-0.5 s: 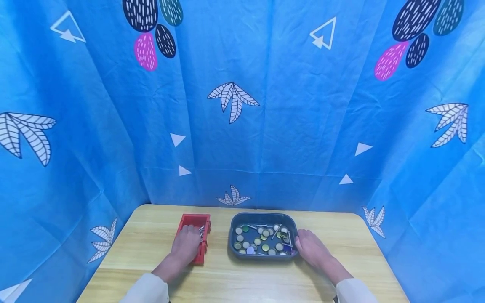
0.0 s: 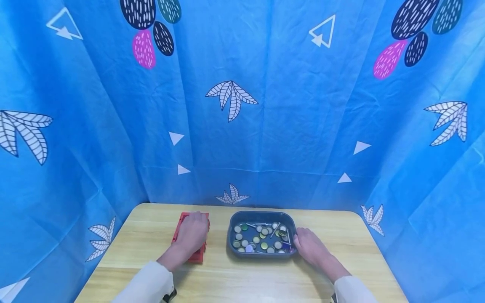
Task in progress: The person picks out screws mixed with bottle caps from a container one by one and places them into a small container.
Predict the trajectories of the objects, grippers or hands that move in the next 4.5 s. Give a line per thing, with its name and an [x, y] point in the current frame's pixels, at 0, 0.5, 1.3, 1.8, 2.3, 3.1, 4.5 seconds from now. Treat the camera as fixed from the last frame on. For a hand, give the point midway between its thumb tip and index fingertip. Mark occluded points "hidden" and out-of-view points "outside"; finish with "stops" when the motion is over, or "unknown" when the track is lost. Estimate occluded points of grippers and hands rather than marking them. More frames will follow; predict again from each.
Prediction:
silver screw: [286, 242] [286, 242] [286, 242] [286, 242] [287, 243] [287, 243] [274, 232]
left hand: [201, 226] [232, 220] [273, 233] [280, 242] [281, 245] [285, 246] [262, 235]

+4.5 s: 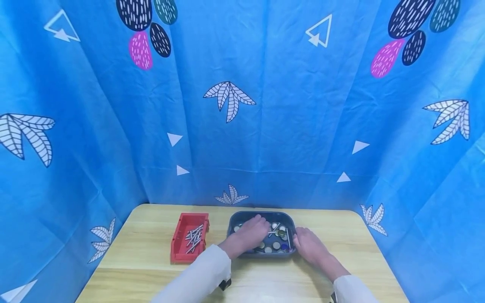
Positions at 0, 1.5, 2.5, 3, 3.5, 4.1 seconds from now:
silver screw: [274, 232] [219, 227] [198, 230] [198, 230] hidden hidden
left hand: [261, 235] [212, 231] [188, 235] [187, 240] [190, 229] [211, 216]

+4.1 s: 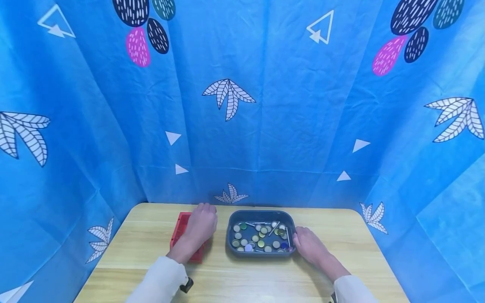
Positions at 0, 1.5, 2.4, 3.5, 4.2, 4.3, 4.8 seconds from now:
silver screw: [288, 237] [288, 237] [289, 237] [279, 225] [264, 223] [263, 223] [253, 219]
left hand: [210, 216] [280, 237] [287, 238] [270, 235] [252, 228] [251, 225] [241, 223]

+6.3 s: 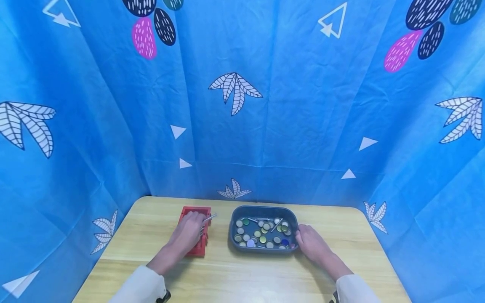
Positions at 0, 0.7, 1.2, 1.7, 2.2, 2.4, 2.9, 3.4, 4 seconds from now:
left hand: [201, 225] [190, 232] [192, 236] [193, 228] [208, 213] [219, 210] [244, 210] [261, 213] [270, 222]

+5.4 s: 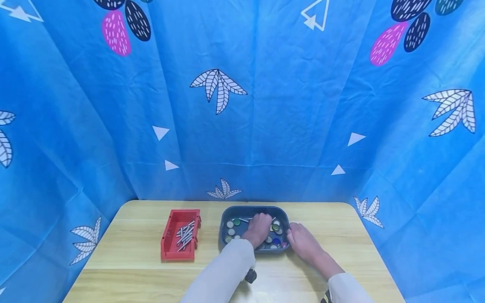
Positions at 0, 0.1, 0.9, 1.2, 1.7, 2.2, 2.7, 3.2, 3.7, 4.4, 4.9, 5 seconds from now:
silver screw: [273, 221] [272, 221] [267, 217] [259, 218] [248, 221] [230, 224] [211, 222] [197, 222] [191, 222] [190, 227] hidden hidden
left hand: [265, 228] [265, 227] [257, 223] [249, 221] [239, 224] [221, 227] [203, 228] [191, 226] [181, 228] [181, 236] [181, 230] [182, 227]

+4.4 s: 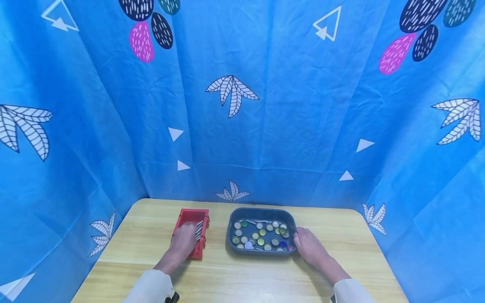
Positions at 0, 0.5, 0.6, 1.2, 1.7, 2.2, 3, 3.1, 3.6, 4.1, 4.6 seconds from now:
left hand: [191, 234] [191, 228] [192, 225] [227, 216] [248, 219] [249, 222] [247, 222] [247, 222] [249, 222] [249, 223] [243, 223]

